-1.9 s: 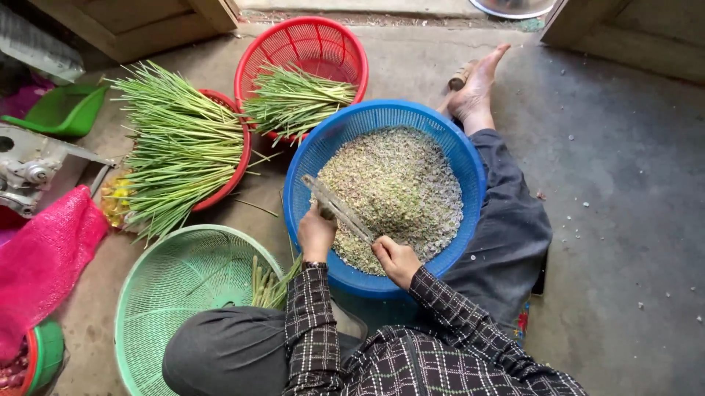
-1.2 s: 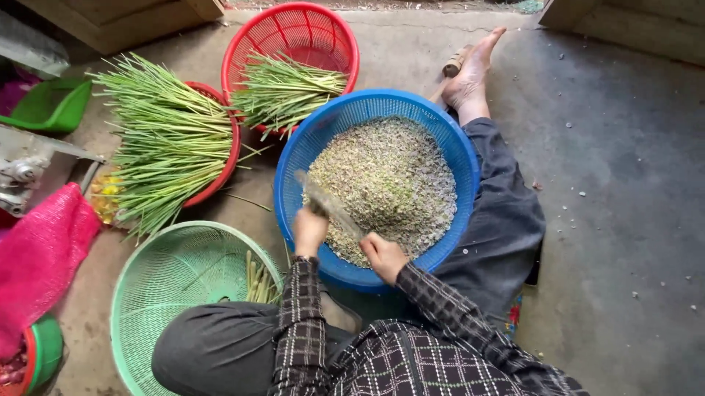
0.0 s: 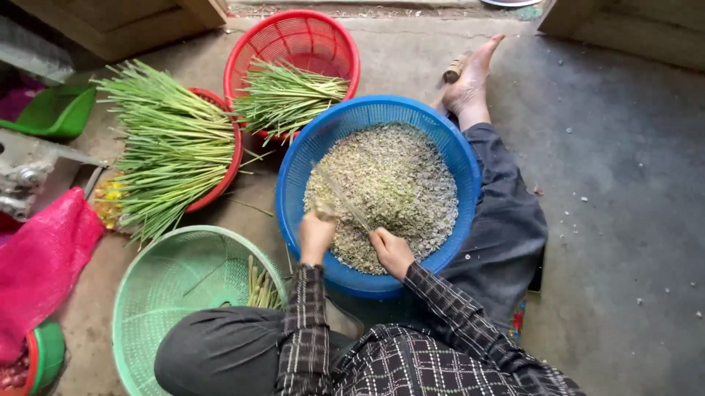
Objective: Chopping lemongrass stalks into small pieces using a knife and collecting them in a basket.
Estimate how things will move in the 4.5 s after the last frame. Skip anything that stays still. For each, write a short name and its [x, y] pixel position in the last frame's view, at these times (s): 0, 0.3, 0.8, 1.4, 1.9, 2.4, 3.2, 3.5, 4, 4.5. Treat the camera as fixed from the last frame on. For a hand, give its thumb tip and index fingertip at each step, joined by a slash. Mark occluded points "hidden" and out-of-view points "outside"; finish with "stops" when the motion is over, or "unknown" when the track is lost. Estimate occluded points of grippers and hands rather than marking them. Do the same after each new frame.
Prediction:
long knife with red handle: [350, 206] [345, 192] [362, 181] [362, 177] [367, 185] [370, 182] [328, 219] [342, 213] [362, 201] [341, 212]
bunch of lemongrass stalks: [297, 262] [302, 278] [298, 293] [305, 278] [298, 282] [303, 279] [281, 288] [286, 279] [250, 258] [278, 291]
left hand: [333, 223]/[332, 218] [352, 226]/[351, 224] [371, 253]/[368, 253] [359, 244]/[357, 236] [358, 245]/[358, 247] [357, 243]/[357, 236] [326, 227]/[328, 224] [330, 226]/[330, 225] [300, 210]/[304, 208] [336, 228]/[336, 227]
right hand: [369, 235]/[368, 241] [367, 222]/[371, 233] [352, 238]/[371, 220] [355, 226]/[366, 225] [358, 232]/[371, 230] [358, 230]/[370, 226] [360, 246]/[361, 251] [368, 244]/[366, 245] [378, 235]/[374, 244] [364, 243]/[363, 247]

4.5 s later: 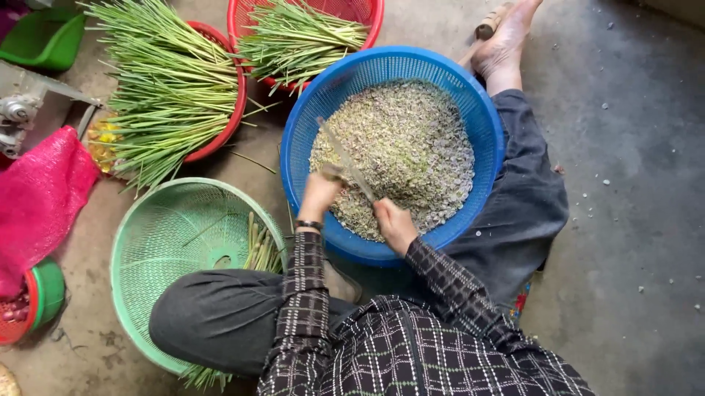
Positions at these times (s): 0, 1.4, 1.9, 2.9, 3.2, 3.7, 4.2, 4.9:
long knife with red handle: [351, 168] [352, 157] [347, 168] [352, 164] [349, 168] [351, 180] [369, 142] [371, 143]
bunch of lemongrass stalks: [282, 244] [298, 247] [272, 217] [295, 233] [294, 235] [283, 231] [300, 242] [303, 238]
left hand: [345, 185]/[345, 183] [360, 193]/[360, 191] [326, 181]/[330, 182] [348, 195]/[348, 194] [346, 195]/[345, 194] [336, 187]/[342, 181] [361, 214]/[366, 201] [356, 211]/[356, 201]
right hand: [374, 203]/[371, 207] [377, 188]/[379, 198] [375, 205]/[377, 212] [380, 198]/[379, 206] [377, 203]/[378, 209] [379, 208]/[380, 215] [366, 203]/[380, 205] [369, 192]/[374, 198]

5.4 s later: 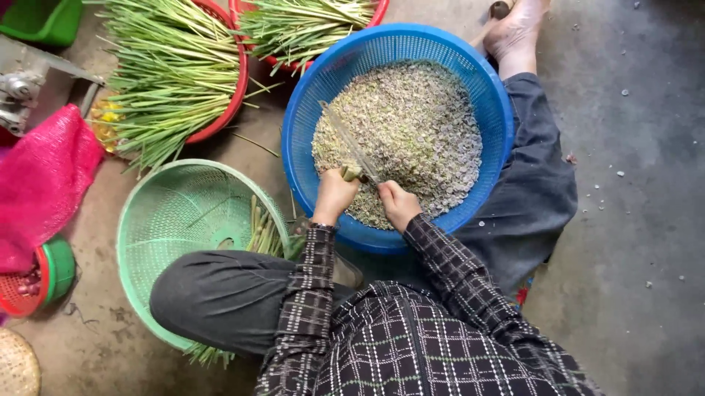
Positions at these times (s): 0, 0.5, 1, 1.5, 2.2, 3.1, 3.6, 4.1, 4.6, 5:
long knife with red handle: [354, 148] [351, 152] [348, 164] [365, 142] [365, 152] [352, 152] [342, 163] [364, 146] [353, 148] [367, 130]
bunch of lemongrass stalks: [302, 231] [298, 226] [295, 221] [311, 234] [267, 191] [295, 219] [282, 216] [303, 224] [313, 223] [303, 234]
left hand: [351, 177]/[353, 181] [350, 170]/[352, 173] [344, 166]/[346, 167] [362, 177]/[364, 178] [323, 163]/[329, 158] [347, 180]/[352, 179] [328, 178]/[332, 178] [352, 183]/[355, 174] [361, 204]/[367, 196] [380, 205]/[381, 208]
right hand: [379, 191]/[379, 196] [378, 195]/[378, 197] [379, 194]/[378, 196] [388, 185]/[387, 191] [389, 189]/[389, 204] [378, 192]/[381, 201] [371, 199]/[374, 205] [385, 185]/[385, 189] [374, 181]/[376, 186] [366, 200]/[385, 170]

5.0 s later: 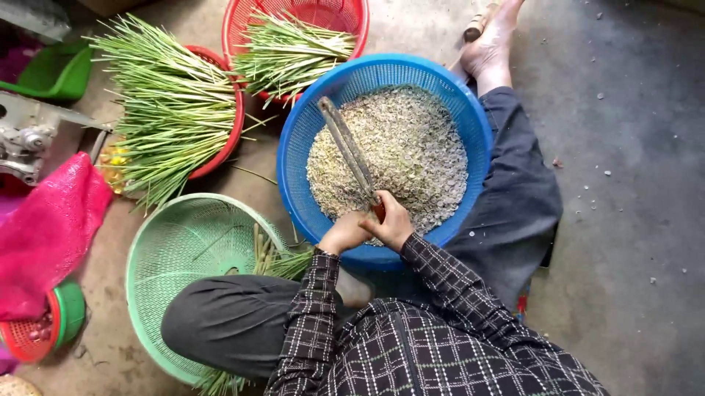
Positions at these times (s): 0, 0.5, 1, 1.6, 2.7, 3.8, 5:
long knife with red handle: [351, 156] [344, 163] [396, 145] [401, 157] [387, 161] [335, 182] [358, 167]
bunch of lemongrass stalks: [297, 261] [297, 264] [326, 221] [187, 210] [290, 184] [291, 244] [305, 244]
left hand: [369, 226]/[372, 229] [377, 228]/[378, 233] [379, 206]/[379, 202] [271, 185]/[288, 170] [355, 171]/[361, 164] [328, 197]/[329, 202] [352, 201]/[356, 196]
right hand: [356, 222]/[373, 193] [363, 214]/[372, 203] [387, 193]/[393, 194] [403, 193]/[400, 203] [395, 197]/[392, 210] [365, 217]/[369, 225] [376, 192]/[382, 202]

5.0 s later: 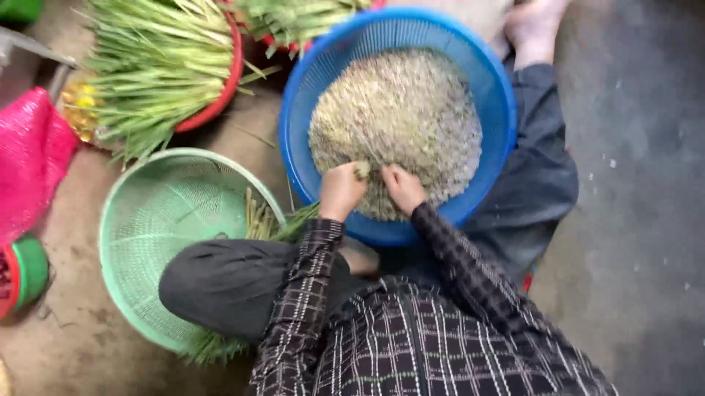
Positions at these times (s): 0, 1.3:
bunch of lemongrass stalks: [303, 217] [290, 207]
left hand: [357, 174]/[361, 169] [342, 154]/[343, 151]
right hand: [382, 166]/[386, 177] [392, 190]/[389, 194]

